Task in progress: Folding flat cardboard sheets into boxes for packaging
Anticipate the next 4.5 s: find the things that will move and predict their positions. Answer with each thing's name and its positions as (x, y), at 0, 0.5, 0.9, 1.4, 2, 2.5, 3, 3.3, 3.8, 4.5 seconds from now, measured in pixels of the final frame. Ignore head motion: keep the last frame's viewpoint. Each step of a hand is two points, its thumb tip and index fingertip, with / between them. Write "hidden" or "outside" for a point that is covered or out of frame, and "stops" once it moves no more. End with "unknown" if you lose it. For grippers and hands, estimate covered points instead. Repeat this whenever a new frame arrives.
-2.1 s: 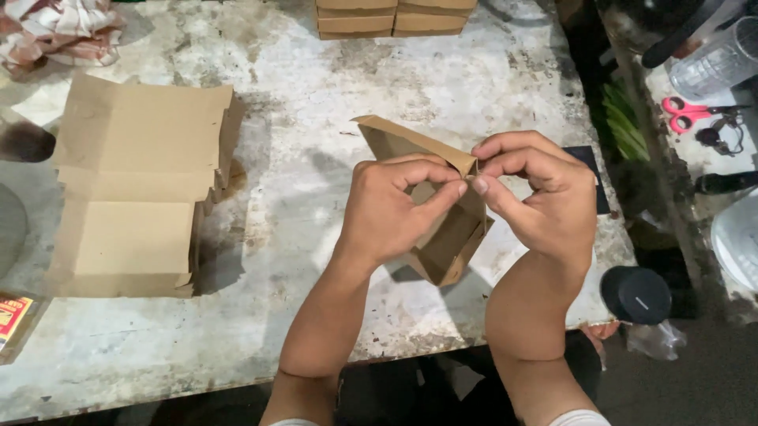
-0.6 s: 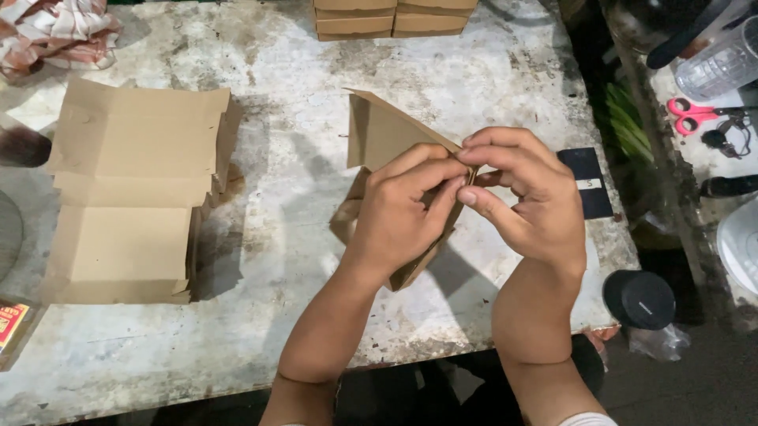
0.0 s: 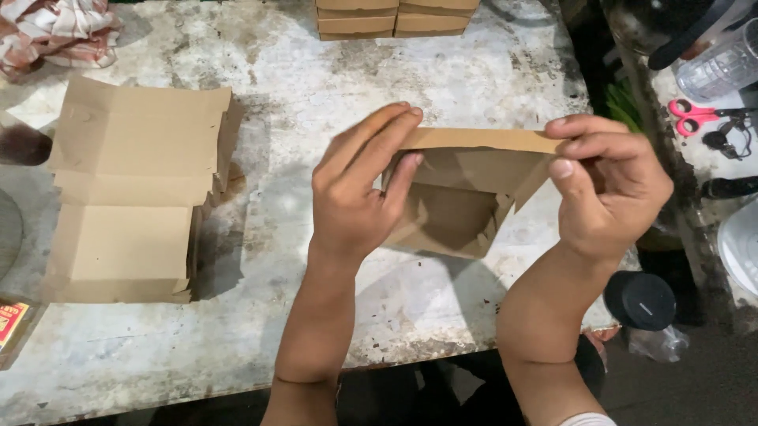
folded brown cardboard box: (462, 183) (427, 135) (465, 154) (431, 152) (463, 195) (458, 169) (463, 152) (462, 142) (465, 137) (464, 132)
left hand: (407, 146)/(413, 119) (396, 140)/(407, 138) (424, 166)/(450, 162) (454, 166)/(466, 162) (462, 170)/(461, 164) (447, 160)/(446, 163) (454, 159)/(450, 161) stops
right hand: (559, 152)/(574, 153) (496, 181)/(490, 167) (469, 195)/(465, 180) (474, 181)/(473, 177) (491, 165)/(498, 173) (467, 163)/(477, 166) (463, 163)/(473, 165) (462, 162)/(473, 166) (462, 169)/(472, 172) (460, 177)/(477, 171)

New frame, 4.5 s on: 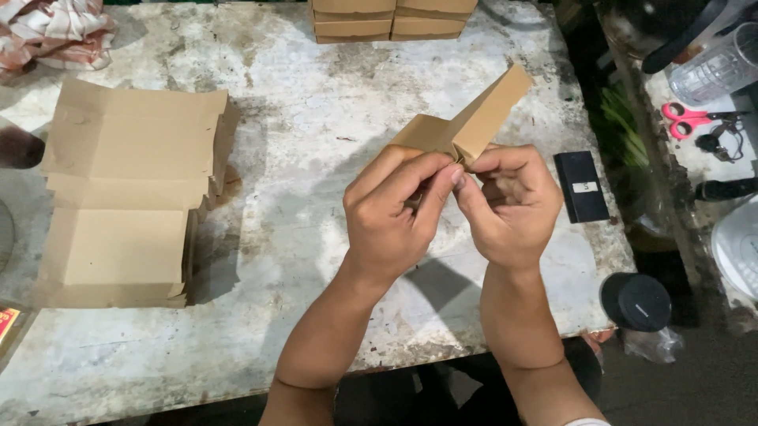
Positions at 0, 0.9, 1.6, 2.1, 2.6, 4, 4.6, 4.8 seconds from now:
folded brown cardboard box: (462, 136) (474, 160) (470, 172) (471, 172) (396, 107) (490, 99) (485, 102) (480, 103)
left hand: (455, 161)/(453, 161) (456, 165)/(449, 150) (464, 169)/(450, 131) (457, 169)/(456, 142) (263, 152)/(237, 136) (456, 179)/(446, 113) (479, 199)/(451, 113) (489, 208)/(459, 119)
right hand: (458, 180)/(475, 175) (469, 173)/(476, 160) (466, 179)/(465, 169) (456, 195)/(474, 155) (526, 146)/(559, 91) (479, 203)/(501, 152) (487, 187)/(501, 148) (485, 189)/(497, 144)

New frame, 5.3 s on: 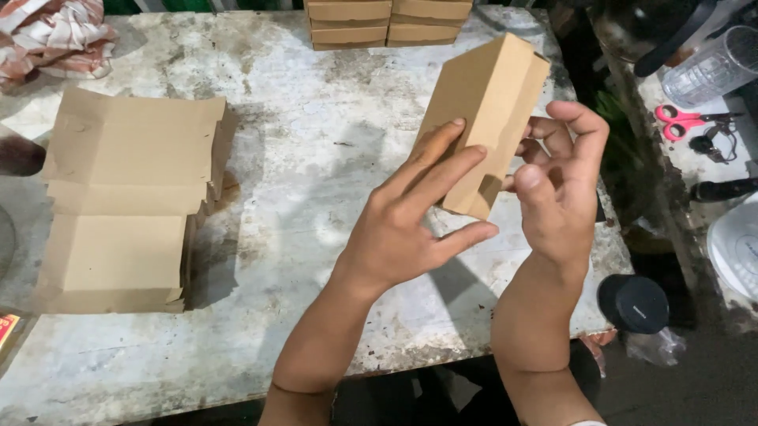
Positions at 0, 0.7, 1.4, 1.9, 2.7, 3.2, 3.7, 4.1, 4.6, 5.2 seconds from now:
folded brown cardboard box: (483, 124) (408, 151) outside outside hidden hidden hidden hidden hidden hidden
brown cardboard box blank: (131, 198) (131, 198) (131, 198) (131, 198) (82, 264) outside (378, 356) (410, 299) (413, 245) (383, 156)
left hand: (493, 222)/(478, 154) (385, 190)/(387, 131) outside outside (172, 253)/(162, 245) (108, 254)/(109, 259) (289, 276)/(294, 278) (322, 195)/(336, 190) (447, 315)/(443, 311) (413, 218)/(410, 220)
right hand: (520, 173)/(552, 116) (472, 290)/(448, 219) (479, 284)/(451, 211) (473, 279)/(450, 206) (453, 239)/(451, 233) (458, 242)/(455, 238) (493, 223)/(492, 214) (467, 239)/(467, 240) (460, 263)/(465, 264) (443, 183)/(446, 190)

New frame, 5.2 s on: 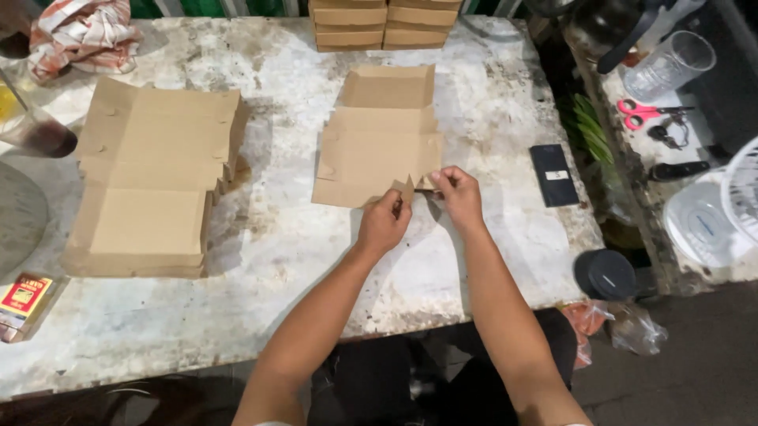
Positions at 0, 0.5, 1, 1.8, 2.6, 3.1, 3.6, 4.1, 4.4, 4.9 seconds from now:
brown cardboard box blank: (379, 140) (375, 119) (376, 123) (372, 126) (392, 122) (383, 126) (398, 137) (403, 144) (409, 142) (411, 141)
stack of flat cardboard sheets: (156, 178) (156, 178) (156, 178) (156, 178) (156, 178) (156, 178) (156, 178) (156, 177) (169, 177) (229, 186)
left hand: (406, 205)/(403, 207) (402, 193)/(406, 194) (408, 201)/(411, 197) (410, 200)/(408, 190) (408, 197)/(411, 185) (406, 206)/(416, 187) (317, 180)/(291, 150) (223, 169)/(208, 151) (235, 177)/(223, 162) (282, 204)/(284, 187)
right hand: (433, 175)/(435, 181) (418, 195)/(426, 197) (418, 196)/(427, 197) (416, 202)/(420, 203) (411, 201)/(431, 178) (414, 198)/(432, 175) (448, 172)/(453, 164) (451, 170)/(453, 164) stops

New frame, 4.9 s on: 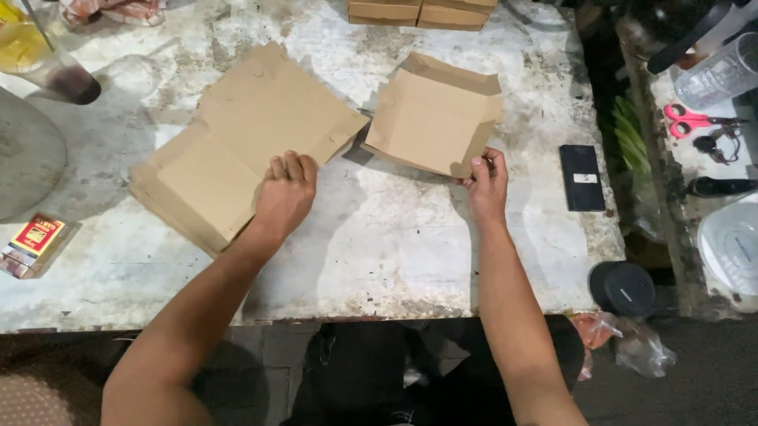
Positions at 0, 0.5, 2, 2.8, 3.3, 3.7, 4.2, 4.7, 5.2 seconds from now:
brown cardboard box blank: (435, 118) (432, 118) (446, 119) (455, 99) (446, 98) (456, 100) (453, 99) stops
stack of flat cardboard sheets: (243, 148) (228, 115) (221, 139) stops
left hand: (295, 174)/(299, 156) (281, 144)/(285, 130) (392, 147)/(381, 140) (408, 156)/(407, 131) (417, 172)/(411, 140) (421, 177)/(416, 146) (423, 177)/(416, 147) (425, 177)/(416, 147) (428, 177)/(422, 154)
right hand: (476, 157)/(476, 152) (474, 156)/(475, 151) (498, 157)/(495, 147) (438, 181)/(442, 181) (446, 175)/(453, 174) (434, 184)/(437, 179) (434, 182)/(436, 174) (434, 181)/(437, 173) (433, 183)/(440, 166)

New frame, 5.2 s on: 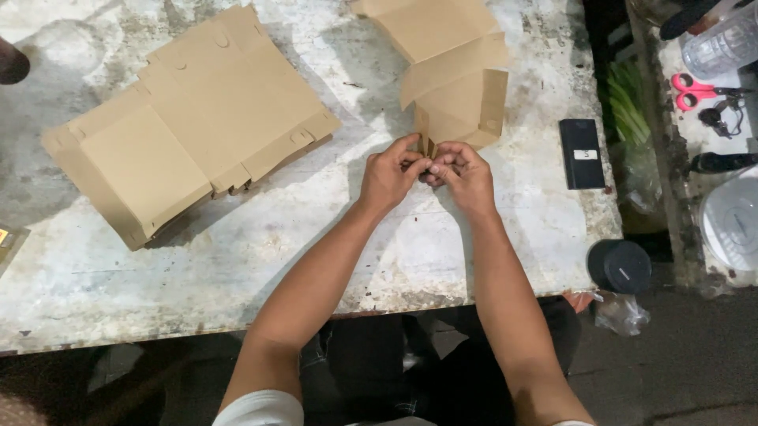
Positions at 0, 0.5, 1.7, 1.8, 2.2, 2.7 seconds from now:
brown cardboard box blank: (450, 73) (466, 78) (454, 115) (429, 114) (406, 104) (390, 110)
left hand: (427, 161)/(420, 136) (430, 159)/(414, 140) (412, 148)/(415, 124) (424, 155)/(430, 133) (445, 160)/(430, 124) (427, 142)/(426, 133)
right hand: (431, 166)/(439, 147) (425, 174)/(424, 158) (478, 147)/(504, 133) (457, 158)/(488, 132) (426, 179)/(448, 140) (422, 182)/(436, 155)

